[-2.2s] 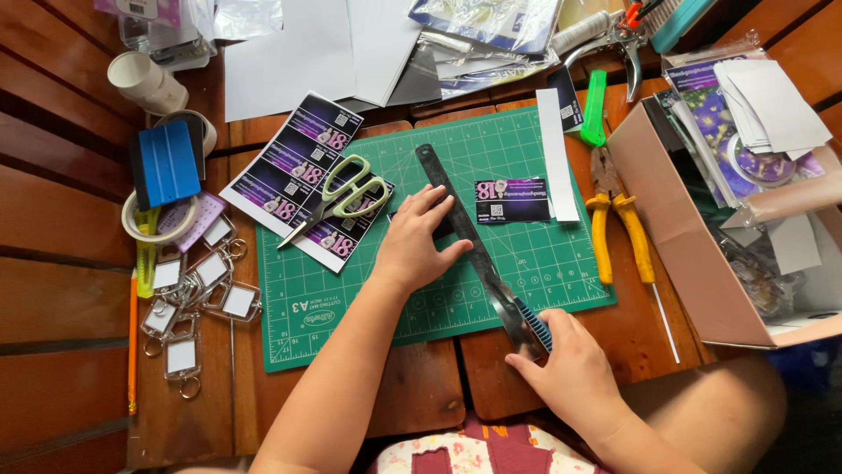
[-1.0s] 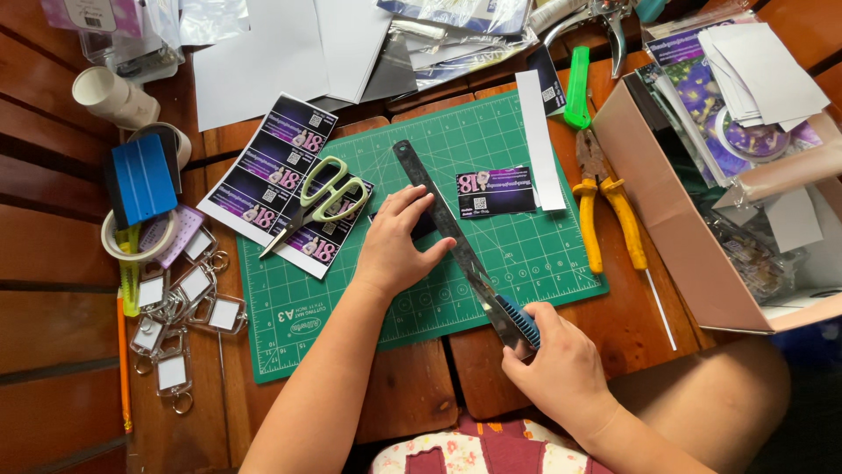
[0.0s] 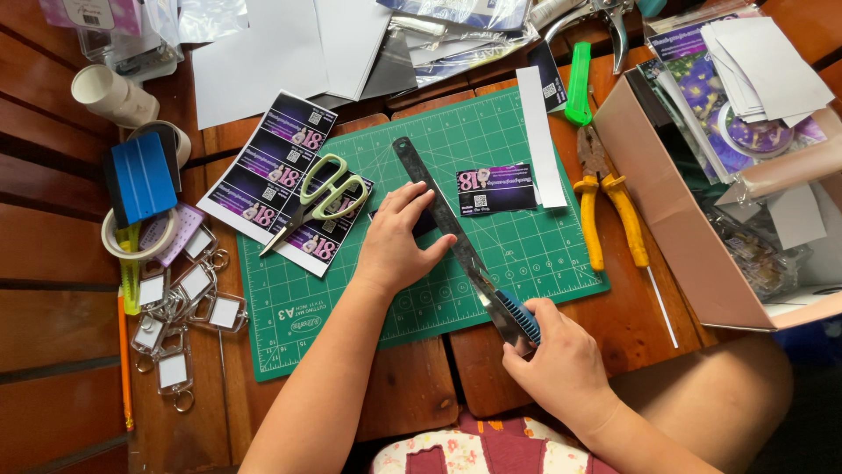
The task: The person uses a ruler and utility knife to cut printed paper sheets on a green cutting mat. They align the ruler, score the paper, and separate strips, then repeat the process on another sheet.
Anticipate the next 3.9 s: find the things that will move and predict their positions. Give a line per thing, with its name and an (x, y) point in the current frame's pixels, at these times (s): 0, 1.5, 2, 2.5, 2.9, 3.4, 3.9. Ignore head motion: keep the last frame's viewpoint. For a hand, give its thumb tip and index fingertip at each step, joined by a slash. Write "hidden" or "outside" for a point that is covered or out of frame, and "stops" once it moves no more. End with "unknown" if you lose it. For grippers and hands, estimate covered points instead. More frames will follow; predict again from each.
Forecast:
metal ruler: (460, 244) (462, 242) (461, 242) (461, 242) (461, 243) (461, 246) (486, 210)
blue utility knife: (517, 317) (451, 215) (470, 245) (534, 281) (514, 308) (523, 308) (550, 291)
purple printed card: (417, 221) (386, 214) (386, 215) (403, 214) (418, 213) (417, 251) (407, 256)
left hand: (452, 238)/(432, 193) (451, 239)/(433, 194) (456, 245)/(431, 197) (458, 238)/(421, 192) (453, 234)/(408, 202) (447, 248)/(392, 224) (423, 238)/(397, 224)
right hand: (514, 348)/(523, 320) (453, 222)/(445, 186) (478, 262)/(467, 224) (536, 305)/(542, 284) (501, 335)/(531, 294) (511, 330)/(522, 339) (524, 314)/(530, 309)

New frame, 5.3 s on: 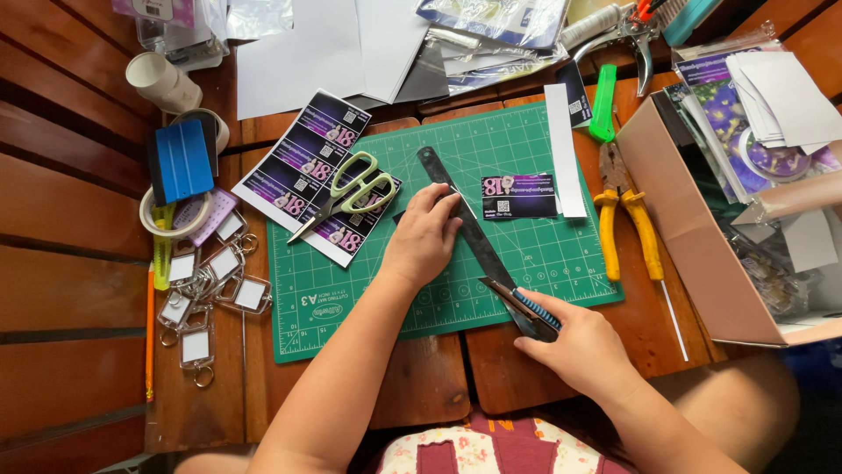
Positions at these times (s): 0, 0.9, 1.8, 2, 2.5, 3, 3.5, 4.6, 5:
metal ruler: (479, 245) (517, 212) (485, 244) stops
blue utility knife: (530, 311) (562, 289) (537, 318) (539, 321) stops
purple printed card: (424, 220) (445, 215) stops
left hand: (457, 220)/(457, 197) (462, 227)/(452, 199) stops
right hand: (517, 342)/(518, 292) (532, 311)/(544, 269) (534, 341)/(530, 295) (535, 344)/(530, 298) (534, 348)/(529, 300) stops

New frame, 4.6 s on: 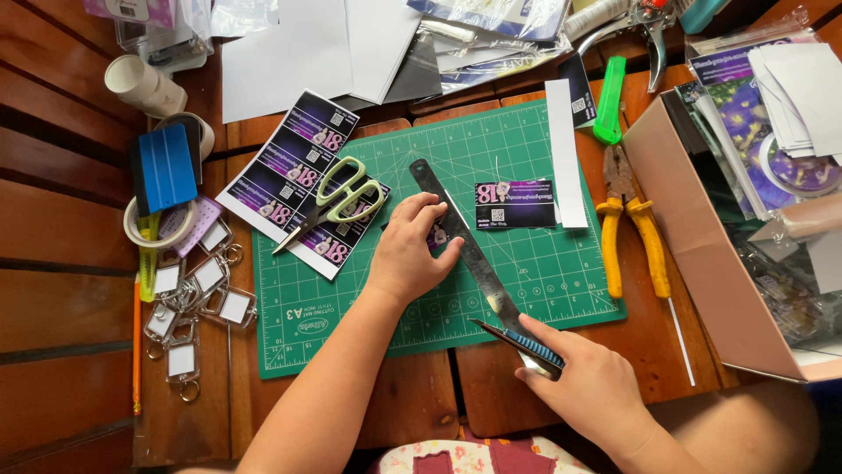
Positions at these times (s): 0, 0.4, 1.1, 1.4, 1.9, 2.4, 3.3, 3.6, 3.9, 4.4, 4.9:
metal ruler: (475, 259) (476, 260) (478, 263) (477, 275) (473, 281) (470, 281) (469, 279) (458, 295) stops
blue utility knife: (529, 346) (531, 346) (540, 344) (497, 340) (422, 269) (395, 283) (404, 404) (444, 382) (444, 401) stops
purple printed card: (433, 233) (434, 233) (434, 234) (433, 235) (396, 227) (395, 227) (395, 228) (420, 234) (418, 236) (420, 241) (373, 226)
purple printed card: (514, 204) (514, 204) (514, 204) (514, 204) (514, 204) (514, 204) (514, 204) (514, 204) (514, 204) (511, 203) (531, 148)
left hand: (459, 241)/(445, 209) (458, 241)/(445, 209) (460, 241)/(445, 210) (459, 246)/(445, 209) (463, 250)/(445, 206) (463, 248)/(446, 206) (464, 250)/(444, 208) (435, 263)/(406, 219) (430, 268)/(394, 225) (427, 252)/(391, 222) (373, 208)/(354, 211)
right hand: (521, 372)/(521, 318) (520, 373)/(520, 317) (522, 370)/(524, 318) (520, 288)/(522, 236) (467, 233)/(465, 194) (465, 237)/(454, 201) (513, 302)/(501, 260) (531, 300)/(533, 269) (533, 229)/(539, 209) (498, 222)/(511, 178) (547, 149)/(525, 132)

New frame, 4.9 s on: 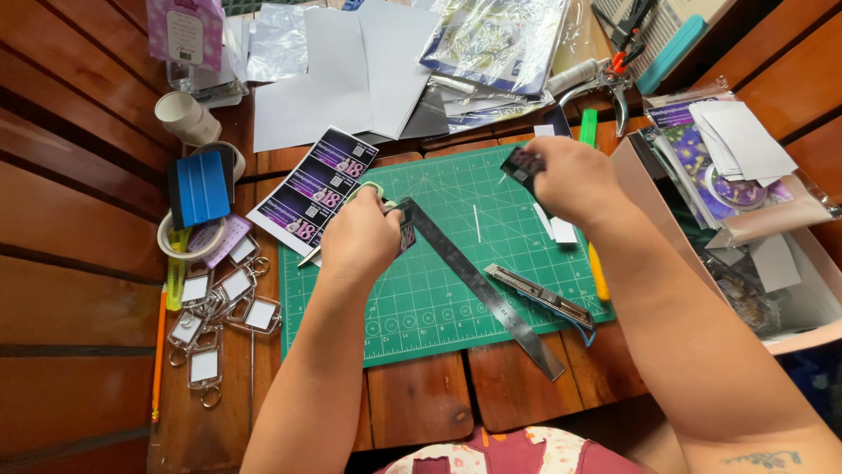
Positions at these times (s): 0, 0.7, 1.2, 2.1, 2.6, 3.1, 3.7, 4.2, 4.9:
purple printed card: (400, 230) (484, 220) (485, 227) (487, 231) (489, 231) (490, 231) (488, 230) (484, 232) (517, 223)
purple printed card: (529, 170) (491, 214) (486, 226) (487, 230) (488, 230) (489, 229) (487, 229) (484, 231) (517, 222)
left hand: (401, 215)/(383, 218) (484, 227)/(470, 199) (451, 220)/(456, 191) (455, 224)/(464, 200) (450, 217)/(464, 199) (451, 222)/(464, 194) (450, 233)/(460, 195) (458, 232)/(463, 200) (445, 236)/(454, 201)
right hand: (543, 170)/(524, 158) (497, 211)/(526, 178) (504, 224)/(513, 210) (499, 233)/(521, 196) (502, 231)/(524, 198) (502, 230)/(525, 197) (505, 232)/(523, 193) (498, 233)/(518, 195) (547, 230)/(546, 199)

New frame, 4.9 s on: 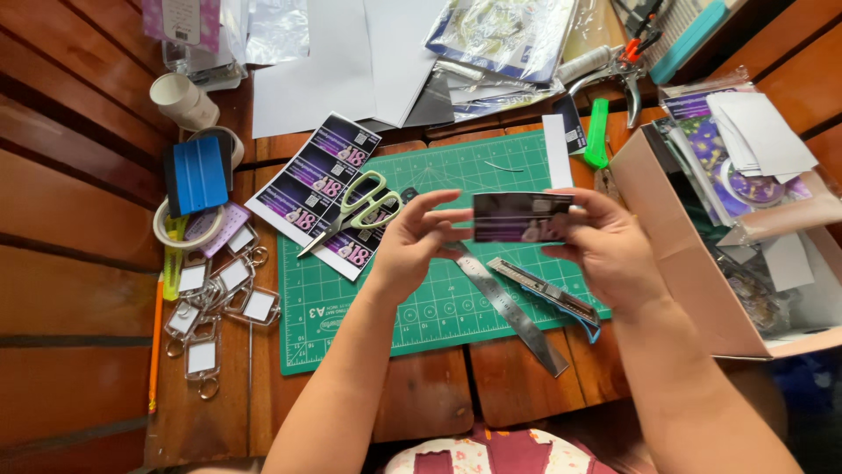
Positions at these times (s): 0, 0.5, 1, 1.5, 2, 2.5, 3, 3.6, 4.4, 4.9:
metal ruler: (480, 278) (480, 278) (480, 278) (480, 278) (473, 273) (485, 272) (481, 260) (480, 260) (486, 268) (509, 268)
blue utility knife: (546, 294) (546, 294) (546, 294) (506, 319) (508, 339) (559, 332) (571, 345) (554, 351) (534, 347) (566, 346)
purple printed card: (522, 217) (784, 116) hidden hidden hidden hidden hidden hidden hidden hidden
purple printed card: (522, 216) (784, 115) hidden hidden hidden hidden hidden hidden hidden hidden
light green scissors: (347, 216) (347, 216) (347, 216) (345, 216) (356, 211) (593, 188) (640, 269) stops
left hand: (448, 229)/(458, 193) (441, 256)/(445, 239) (439, 257)/(443, 243) (375, 223)/(360, 202) (395, 229)/(353, 180) (593, 242)/(602, 148) (629, 289)/(684, 289) (634, 278)/(682, 282) (341, 237)/(280, 225) (338, 237)/(300, 214)
right hand: (553, 225)/(554, 193) (819, 133)/(807, 115) (553, 306)/(544, 266) (517, 317)/(535, 295) (521, 351)/(533, 324) (524, 349)/(530, 327) (520, 343)/(534, 326) (518, 342)/(531, 339) (532, 348)/(541, 338) (558, 329)/(556, 324)

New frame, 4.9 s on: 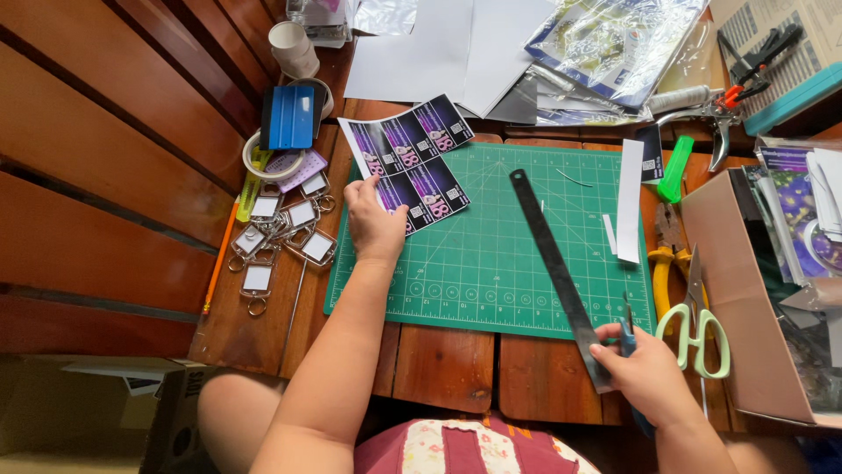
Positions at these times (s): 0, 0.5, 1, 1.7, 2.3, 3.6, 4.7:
metal ruler: (559, 276) (597, 268) (597, 254) (589, 257) (526, 237) (509, 244) (509, 237)
blue utility knife: (629, 344) (655, 352) (652, 352) (631, 352) (568, 318) (542, 315) (528, 311)
sheet of purple printed cards: (408, 165) (454, 179) (452, 227) (452, 201) (439, 233) (432, 247) (431, 248)
left hand: (404, 206)/(377, 177) (412, 211)/(401, 172) (386, 210)/(424, 198) (400, 189)/(407, 176) (412, 275)/(398, 238) (496, 209)/(491, 177) (509, 224)/(493, 172)
right hand: (594, 347)/(593, 341) (617, 348)/(619, 337) (613, 341)/(614, 317) (589, 348)/(595, 320) (539, 324)/(551, 294) (529, 326)/(540, 290) (525, 322)/(535, 288)

